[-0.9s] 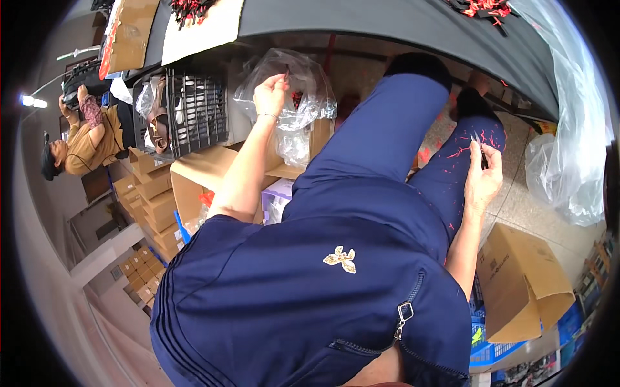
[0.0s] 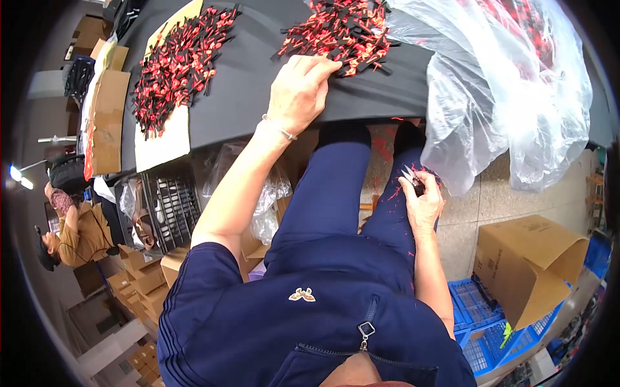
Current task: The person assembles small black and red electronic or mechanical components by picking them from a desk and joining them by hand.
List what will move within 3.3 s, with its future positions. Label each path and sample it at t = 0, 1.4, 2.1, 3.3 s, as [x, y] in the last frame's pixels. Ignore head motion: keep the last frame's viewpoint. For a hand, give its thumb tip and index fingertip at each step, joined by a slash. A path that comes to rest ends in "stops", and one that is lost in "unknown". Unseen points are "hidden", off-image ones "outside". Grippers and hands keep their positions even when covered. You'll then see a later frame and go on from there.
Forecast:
small metal thread snips: [414, 181] [422, 203] [413, 228] [421, 200]
small black and red ribbon piece: hidden [398, 207] [388, 219] [384, 217]
left hand: [325, 75]/[336, 64] [397, 208]/[406, 190] [381, 218]/[388, 218] [396, 223]/[397, 208]
right hand: [402, 181]/[418, 175] [405, 202]/[406, 199] [407, 232]/[423, 231] [401, 199]/[408, 188]

